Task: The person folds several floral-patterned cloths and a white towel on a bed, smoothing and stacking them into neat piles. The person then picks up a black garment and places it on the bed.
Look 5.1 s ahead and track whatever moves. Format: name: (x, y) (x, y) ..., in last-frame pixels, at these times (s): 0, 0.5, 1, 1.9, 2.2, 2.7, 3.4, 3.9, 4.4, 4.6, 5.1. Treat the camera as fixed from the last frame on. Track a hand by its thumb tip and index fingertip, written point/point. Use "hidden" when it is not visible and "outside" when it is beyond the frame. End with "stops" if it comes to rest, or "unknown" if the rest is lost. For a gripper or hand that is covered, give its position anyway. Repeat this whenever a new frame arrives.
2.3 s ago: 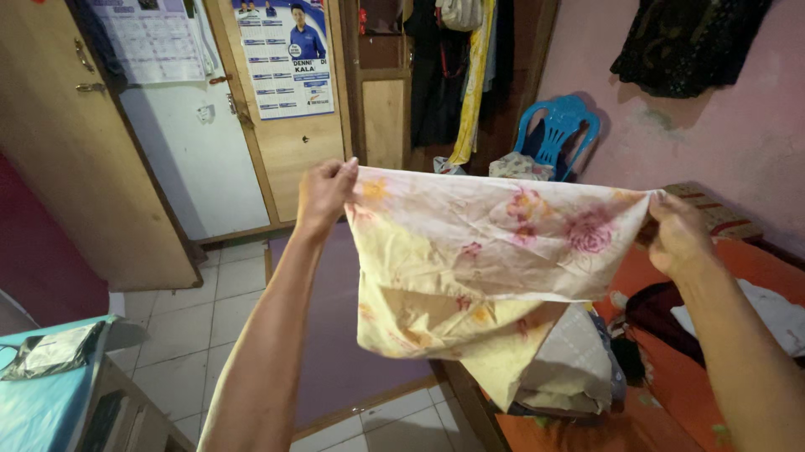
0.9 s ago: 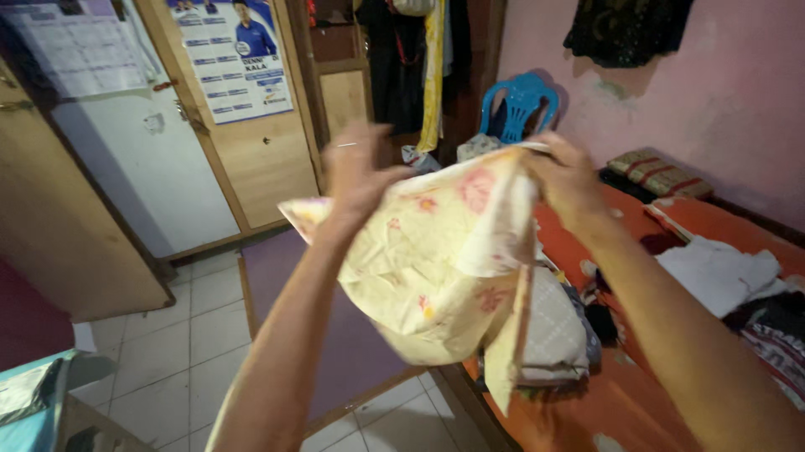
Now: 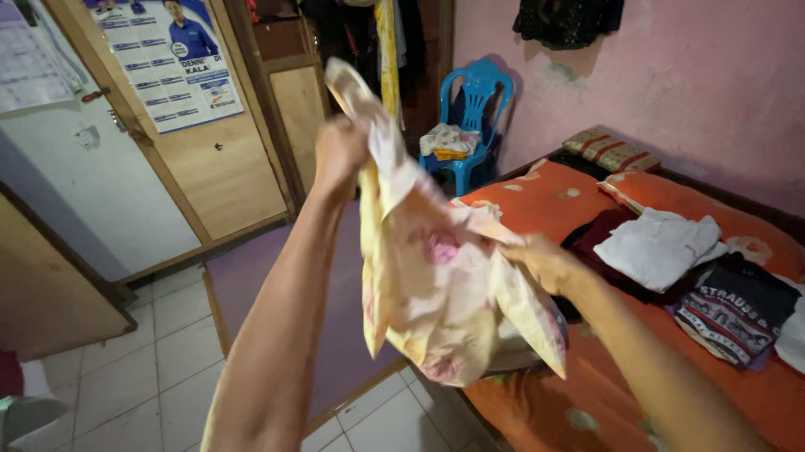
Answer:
cream floral pillowcase: (434, 264) (498, 311) (463, 296) (525, 279) (545, 291) (604, 274) (573, 100) (537, 234) (536, 262) (530, 269) (507, 295)
left hand: (374, 130)/(364, 125) (492, 238)/(472, 164) (485, 193)/(484, 204) (448, 279)/(435, 271) (410, 278)/(405, 268) (412, 230)/(428, 228) (435, 8)/(450, 6) (435, 245)/(436, 246) (436, 274)/(438, 274) (431, 280)/(432, 281) (465, 278)/(464, 274)
right hand: (500, 252)/(491, 250) (495, 157)/(487, 156) (505, 199)/(516, 168) (605, 145)/(596, 143) (675, 163)/(669, 164) (685, 196)/(676, 197) (756, 46)/(743, 49) (673, 261)/(661, 268) (660, 297)/(646, 302) (652, 302)/(643, 309) (560, 294)/(557, 290)

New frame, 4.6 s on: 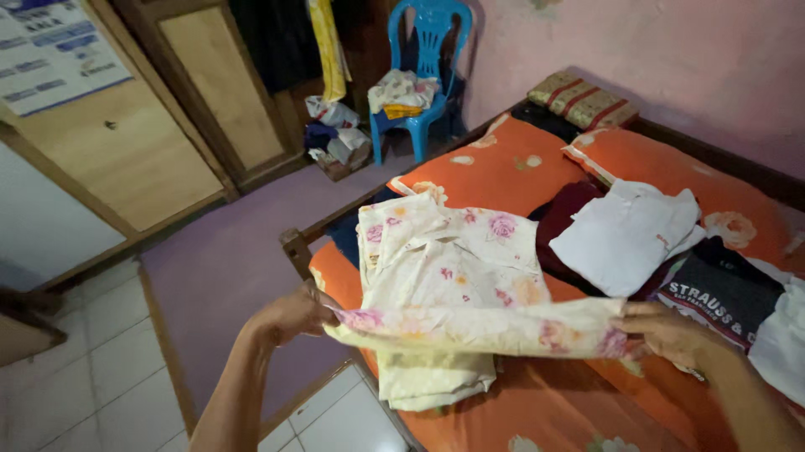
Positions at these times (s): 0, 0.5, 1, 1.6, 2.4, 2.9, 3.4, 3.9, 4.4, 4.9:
cream floral pillowcase: (465, 289) (453, 298) (446, 294) (439, 286) (447, 305) (448, 306) (445, 300) (449, 309) (442, 306) (457, 292)
left hand: (334, 320)/(338, 317) (401, 283)/(401, 276) (397, 270)/(398, 260) (383, 257)/(391, 244) (383, 258)/(375, 268) (374, 264)/(369, 265) (380, 275)/(369, 264) (379, 317)/(371, 316) (356, 305)/(358, 299) (359, 261)/(362, 264)
right hand: (616, 320)/(605, 324) (515, 291)/(512, 285) (505, 281)/(505, 260) (468, 255)/(464, 235) (533, 273)/(534, 279) (527, 279)/(528, 279) (530, 327)/(529, 330) (530, 356)/(528, 359) (521, 372)/(516, 370) (557, 327)/(545, 309)

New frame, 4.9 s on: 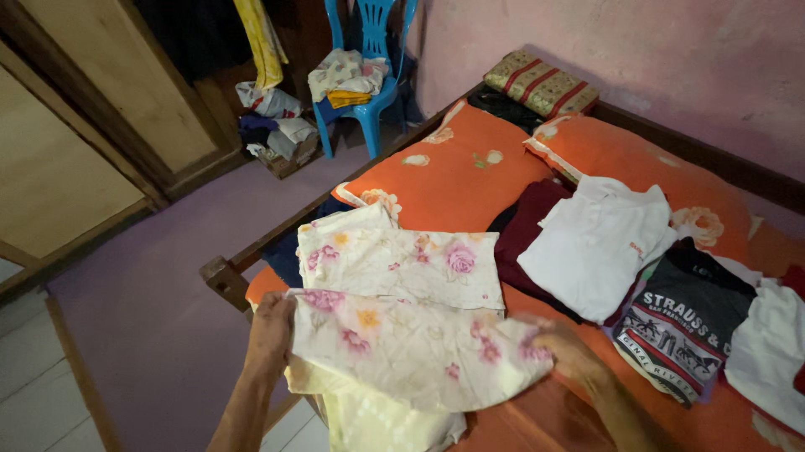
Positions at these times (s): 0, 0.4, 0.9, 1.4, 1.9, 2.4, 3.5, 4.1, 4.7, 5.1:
cream floral pillowcase: (415, 320) (399, 316) (402, 305) (410, 302) (415, 300) (413, 298) (365, 294) (365, 299) (360, 282) (359, 248)
left hand: (291, 301)/(297, 303) (302, 310)/(306, 318) (317, 286)/(308, 294) (314, 265)/(312, 267) (353, 329)/(335, 309) (358, 304)/(343, 289) (325, 313)/(324, 288) (318, 319)/(310, 315) (332, 266)/(344, 276) (308, 249)/(319, 250)
right hand: (527, 344)/(513, 322) (529, 314)/(516, 298) (480, 284)/(505, 265) (502, 315)/(514, 311) (500, 335)/(502, 337) (504, 320)/(497, 321) (388, 312)/(395, 286) (404, 318)/(388, 296) (409, 301)/(403, 290) (407, 239)/(414, 252)

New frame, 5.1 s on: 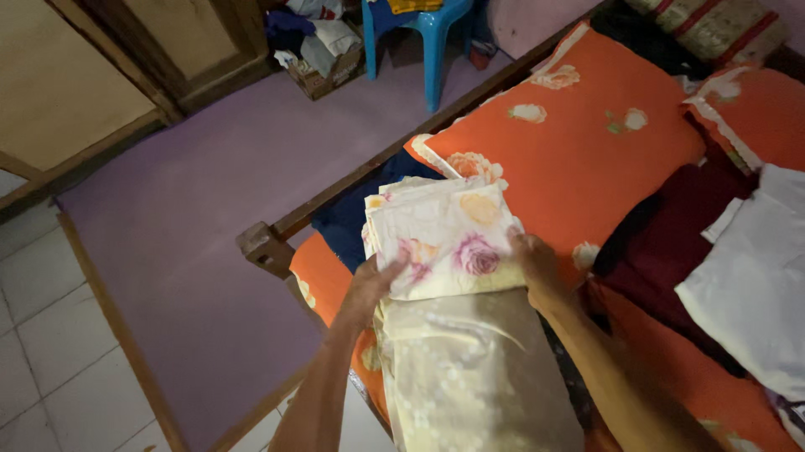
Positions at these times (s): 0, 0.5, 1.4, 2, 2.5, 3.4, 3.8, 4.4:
cream floral pillowcase: (450, 245) (465, 260) (444, 240) (434, 249) stops
left hand: (400, 253)/(407, 247) (417, 276)/(408, 287) (397, 253)/(377, 245) (433, 244)/(418, 219) (435, 249)/(420, 223) (582, 361)/(549, 316) (687, 445)/(660, 379) (662, 445)/(644, 386)
right hand: (510, 236)/(513, 252) (525, 275)/(521, 271) (498, 242)/(498, 214) (445, 255)/(457, 225) (447, 264)/(461, 232) (598, 414)/(606, 384) outside/(763, 447) outside

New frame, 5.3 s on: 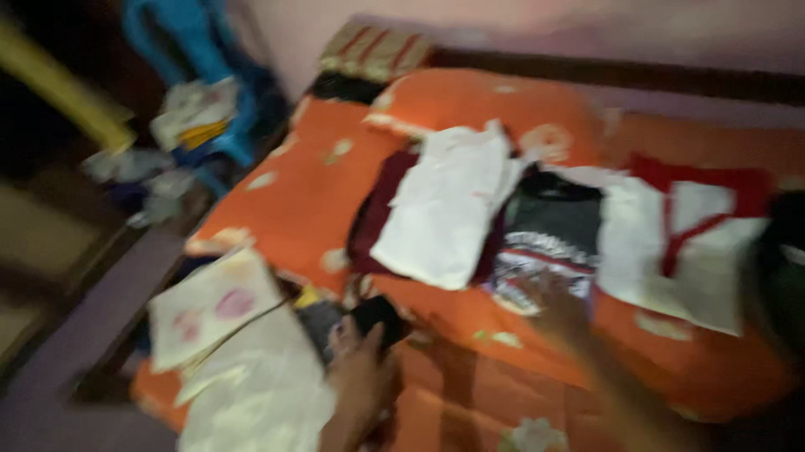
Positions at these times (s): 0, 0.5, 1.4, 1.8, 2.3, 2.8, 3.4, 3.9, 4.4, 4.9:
pale yellow diamond-patterned cloth: (258, 389) (258, 389) (267, 407) (226, 387) (177, 313) (210, 305) (198, 308) (201, 301) (199, 322) (207, 295)
left hand: (393, 355)/(378, 327) (305, 407)/(278, 400) (181, 386)/(187, 372) (207, 327)/(216, 314) (161, 307)/(182, 297) (155, 293)/(183, 283) (108, 314)/(147, 300) (160, 310)/(167, 336) (153, 329)/(171, 333) (219, 334)/(226, 314)
right hand: (519, 312)/(518, 285) (420, 340)/(423, 328) (312, 367)/(315, 358) (241, 306)/(232, 321) (230, 267)/(236, 267) (291, 305)/(297, 316) (251, 274)/(281, 263) (221, 265)/(250, 254) (224, 286)/(248, 277) (219, 271)/(242, 262)

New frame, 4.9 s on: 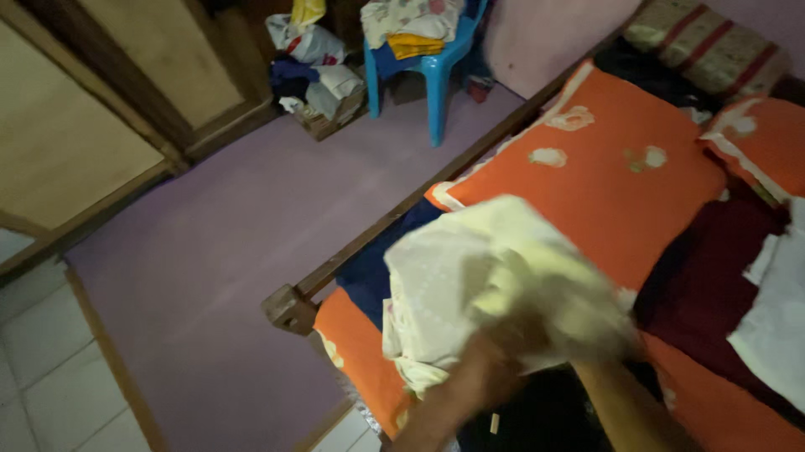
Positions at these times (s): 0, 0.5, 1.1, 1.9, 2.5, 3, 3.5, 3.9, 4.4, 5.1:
cream floral pillowcase: hidden hidden hidden (366, 289) (274, 260) (545, 72) (536, 117) stops
pale yellow diamond-patterned cloth: (497, 289) (470, 297) (464, 309) (295, 301) (393, 286) (642, 151) (571, 203) (576, 203) (580, 206) (572, 199)
stack of folded floral cloths: (395, 336) (395, 336) (364, 350) (321, 369) (246, 352) (522, 141) (514, 163) (529, 149) stops
left hand: (513, 352)/(531, 331) (419, 295)/(411, 281) (420, 300)/(359, 308) (347, 316)/(325, 313) (364, 298)/(349, 292) (426, 251)/(412, 248) (570, 178)/(559, 152) (549, 160)/(524, 140) (549, 163)/(525, 142) (583, 186)/(578, 154)
right hand: (514, 263)/(516, 254) (497, 258)/(498, 251) (497, 274)/(491, 268) (337, 374)/(344, 336) (394, 311)/(384, 254) (633, 139)/(649, 99) (558, 212)/(573, 176) (630, 186)/(645, 196) (645, 169)/(666, 159) (573, 199)/(584, 166)

